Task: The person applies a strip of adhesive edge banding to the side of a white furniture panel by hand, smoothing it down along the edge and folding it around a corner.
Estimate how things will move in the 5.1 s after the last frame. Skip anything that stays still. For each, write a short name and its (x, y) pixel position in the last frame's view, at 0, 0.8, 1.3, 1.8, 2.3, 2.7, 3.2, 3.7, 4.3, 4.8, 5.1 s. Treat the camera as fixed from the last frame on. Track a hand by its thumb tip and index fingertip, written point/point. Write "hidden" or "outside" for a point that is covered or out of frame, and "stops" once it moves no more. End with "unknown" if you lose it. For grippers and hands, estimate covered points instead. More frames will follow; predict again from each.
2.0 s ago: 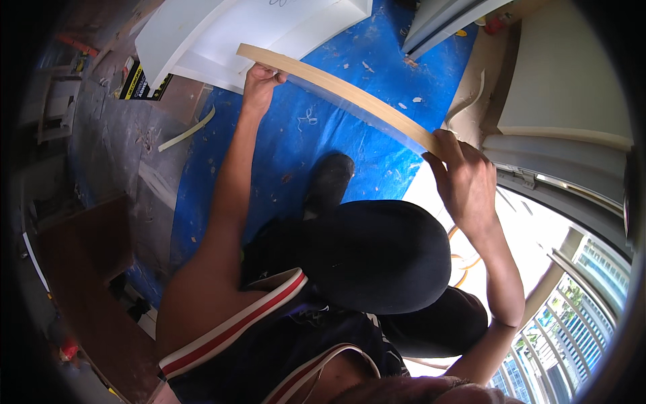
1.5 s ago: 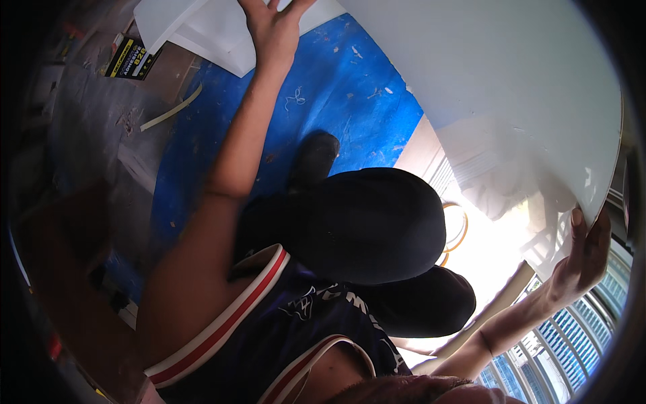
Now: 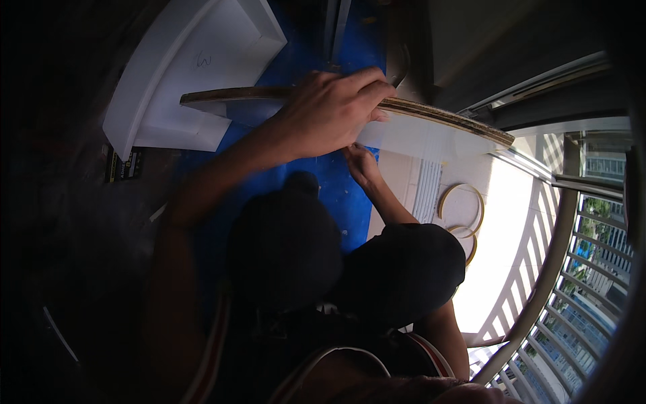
white plywood furniture panel: (368, 126) (320, 122) (328, 117) (325, 120) (353, 122) (335, 124) (329, 100) (328, 101) (331, 117) (270, 108) (294, 107)
long wood-grain edge banding strip: (462, 206) (462, 206) (462, 206) (462, 206) (462, 206) (462, 206) (462, 206) (463, 201) (552, 222) (365, 32) (258, 67)
left hand: (382, 115)/(386, 95) (398, 129)/(411, 98) (208, 109)/(189, 88) (214, 105)/(211, 87) (210, 114)/(206, 86) (173, 101)/(190, 82) (166, 87)/(194, 73) (153, 78)/(186, 66) (174, 78)/(202, 63) (181, 107)/(212, 41) (182, 90)/(207, 49)
right hand: (349, 141)/(344, 135) (463, 140)/(467, 109) (467, 151)/(472, 115) (488, 154)/(490, 123) (474, 160)/(491, 122) (484, 211)/(484, 203) (467, 285)/(470, 280) (471, 211)/(479, 213) (555, 256)/(563, 245) unknown

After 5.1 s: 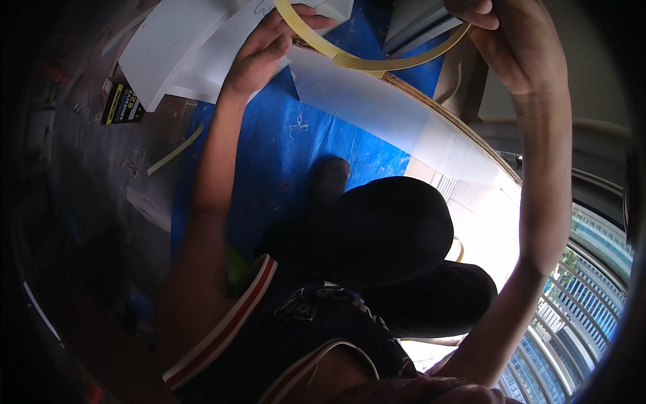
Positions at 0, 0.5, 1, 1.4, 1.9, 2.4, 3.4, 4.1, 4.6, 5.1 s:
white plywood furniture panel: (404, 119) (399, 125) (404, 125) (407, 128) (403, 127) (412, 126) (392, 123) (390, 123) (386, 119) (393, 127)
long wood-grain edge banding strip: (389, 64) (330, 62) (450, 17) (428, 89) (432, 104) (418, 111) (460, 46) (464, 47) (479, 59) (306, 28)
left hand: (278, 43)/(313, 6) (281, 46)/(304, 36) (259, 35)/(275, 16) (283, 54)/(294, 34) (279, 57)/(295, 36) (275, 52)/(296, 37) (287, 40)/(292, 40) (283, 40)/(289, 41) (285, 40)/(291, 38) (275, 37)/(279, 36)
right hand: outside outside (513, 74)/(504, 41) (512, 157)/(513, 122) (514, 180)/(517, 150) (496, 185)/(504, 159) (412, 155)/(391, 109) (407, 155)/(391, 112) (423, 156)/(411, 107) (484, 151)/(490, 117)

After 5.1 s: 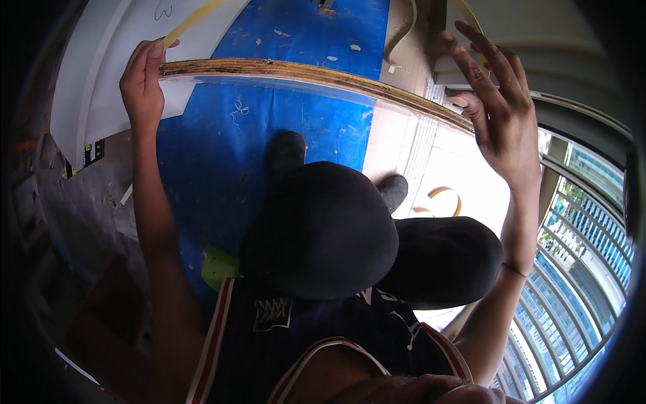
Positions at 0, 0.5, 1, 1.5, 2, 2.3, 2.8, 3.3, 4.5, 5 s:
white plywood furniture panel: (328, 87) (345, 90) (347, 92) (321, 91) (312, 84) (305, 82) stops
long wood-grain edge banding strip: (202, 14) outside (374, 62) (321, 76) (315, 72) (307, 72) (305, 71) (303, 74) (301, 74) (306, 77)
left hand: (157, 46)/(167, 40) (143, 55)/(157, 43) (162, 59)/(163, 36) (169, 77)/(173, 47) (160, 85)/(168, 59) (162, 86)/(166, 64) (156, 84)/(164, 66) (156, 85)/(165, 66) (175, 88)/(182, 63) (169, 85)/(177, 64)
right hand: (446, 97)/(446, 48) (529, 48)/(502, 15) (505, 141)/(507, 113) (487, 148)/(493, 124) (488, 146)/(490, 135) (489, 147)/(489, 143) (486, 149)/(490, 129) stops

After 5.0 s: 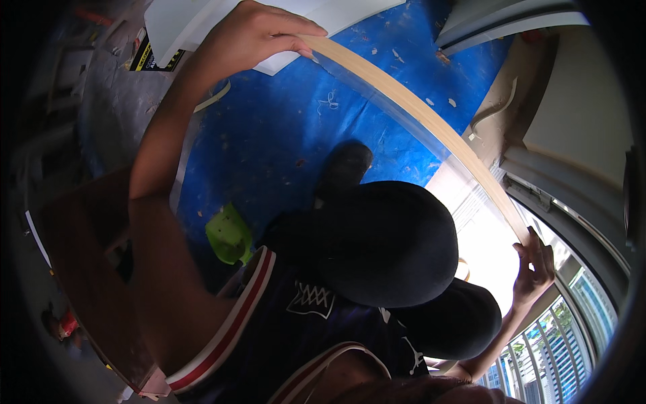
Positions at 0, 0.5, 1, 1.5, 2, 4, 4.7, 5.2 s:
white plywood furniture panel: (419, 121) (421, 122) (417, 123) (421, 128) (433, 133) (484, 181) (483, 181) (426, 123)
long wood-grain edge banding strip: (424, 114) (425, 115) (419, 119) (422, 126) (433, 132) (485, 180) (484, 180) (432, 115)
left hand: (301, 45)/(318, 32) (326, 74)/(360, 43) (374, 96)/(391, 77) (427, 140)/(441, 130) (445, 171)/(468, 159) (483, 194)/(503, 186) (483, 197)/(512, 197) (313, 41)/(283, 19)
right hand: (518, 243)/(530, 230) (516, 240)/(530, 225) (513, 244)/(528, 226) (511, 244)/(526, 226) (511, 241)/(527, 224) (520, 250)/(533, 238) (520, 253)/(534, 239) (513, 226)/(521, 205)

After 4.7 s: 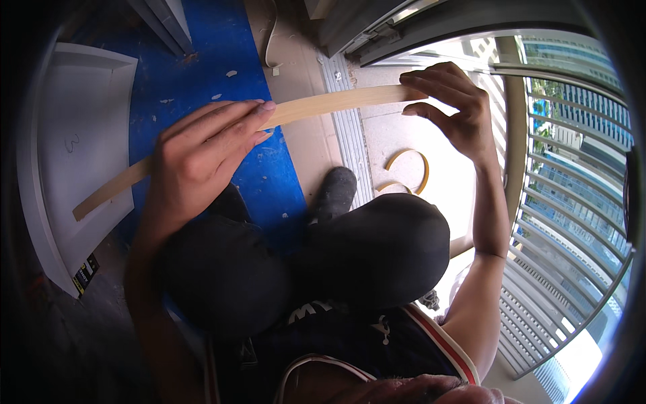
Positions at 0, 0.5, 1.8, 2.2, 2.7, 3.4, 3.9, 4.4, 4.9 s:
white plywood furniture panel: (252, 121) (174, 149) (129, 175) (134, 172) (136, 177) (163, 165) (164, 154) (162, 150) (192, 135)
long wood-grain edge banding strip: (252, 119) (170, 140) (122, 165) (126, 163) (128, 167) (144, 149) (157, 143) (158, 143) (192, 133)
left hand: (263, 136)/(275, 102) (97, 189)/(83, 189) (94, 184)/(94, 166) (100, 161)/(95, 158) (100, 168)/(95, 165) (100, 157)/(115, 147) (88, 175)/(85, 169) (152, 158)/(141, 159) (205, 151)/(190, 117)
right hand: (409, 108)/(404, 81) (361, 101)/(340, 76) (140, 161)/(117, 152) (142, 160)/(119, 151) (143, 164)/(119, 157) (150, 153)/(127, 144) (181, 146)/(165, 126) (188, 144)/(165, 119) (259, 102)/(230, 74)

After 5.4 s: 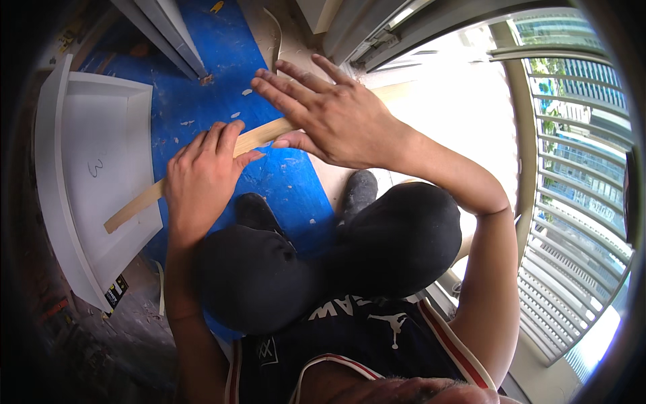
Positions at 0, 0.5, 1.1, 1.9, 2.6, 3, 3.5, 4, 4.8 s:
white plywood furniture panel: (257, 137) (276, 131) (282, 130) (277, 128) (200, 167) (207, 162) (200, 162) (201, 168) (219, 152)
long wood-grain edge banding strip: (257, 136) (277, 129) (282, 128) (277, 126) (195, 162) (200, 148) (194, 147) (196, 154) (212, 140)
left hand: (257, 151)/(234, 127) (254, 159)/(232, 129) (235, 155)/(232, 132) (254, 150)/(266, 119) (262, 162)/(242, 113) (164, 135)/(156, 104) (129, 147)/(119, 119) (199, 107)/(194, 82) (213, 123)/(197, 87)
right hand: (279, 146)/(257, 85) (366, 114)/(350, 72) (409, 99)/(405, 79) (373, 98)/(365, 15) (314, 93)/(291, 44) (324, 84)/(300, 41) (328, 79)/(305, 42) (295, 92)/(266, 18) (237, 134)/(205, 65)

